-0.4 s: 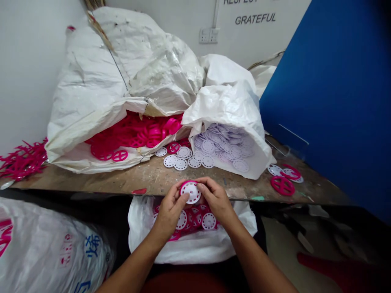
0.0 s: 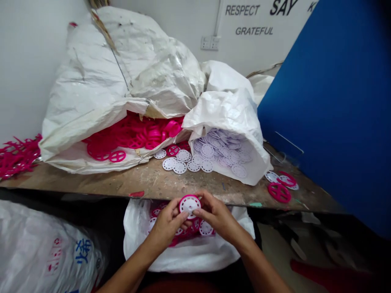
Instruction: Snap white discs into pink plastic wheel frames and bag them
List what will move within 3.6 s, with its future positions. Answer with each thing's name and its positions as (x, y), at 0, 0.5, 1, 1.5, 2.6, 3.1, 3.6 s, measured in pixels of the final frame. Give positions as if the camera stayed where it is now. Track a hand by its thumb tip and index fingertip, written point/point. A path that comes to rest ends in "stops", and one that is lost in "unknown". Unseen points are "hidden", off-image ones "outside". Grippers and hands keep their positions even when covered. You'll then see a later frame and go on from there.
pink plastic wheel frame: (117, 155) (118, 154) (119, 156) (157, 168) (194, 200) (194, 208) (200, 221)
white perforated disc: (206, 166) (208, 166) (209, 165) (198, 176) (194, 202) (194, 209) (200, 222)
left hand: (191, 213)/(191, 202) (116, 154)/(118, 150) (117, 159)/(119, 154) (150, 169)/(150, 171) (195, 207)/(192, 196) (194, 216)/(194, 202) (194, 231)/(199, 211)
right hand: (197, 207)/(195, 198) (207, 168)/(211, 160) (209, 166)/(215, 157) (202, 179)/(205, 169) (202, 198)/(198, 195) (199, 199)/(195, 200) (233, 144)/(234, 140)

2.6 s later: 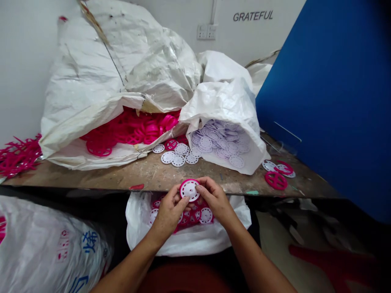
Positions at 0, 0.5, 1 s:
pink plastic wheel frame: (190, 190) (190, 197) (198, 211)
white perforated disc: (190, 191) (190, 198) (197, 210)
left hand: (190, 196)/(188, 187) (191, 204)/(191, 193) (192, 219)/(196, 201)
right hand: (197, 187)/(194, 185) (195, 189)/(191, 190) (228, 135)/(229, 131)

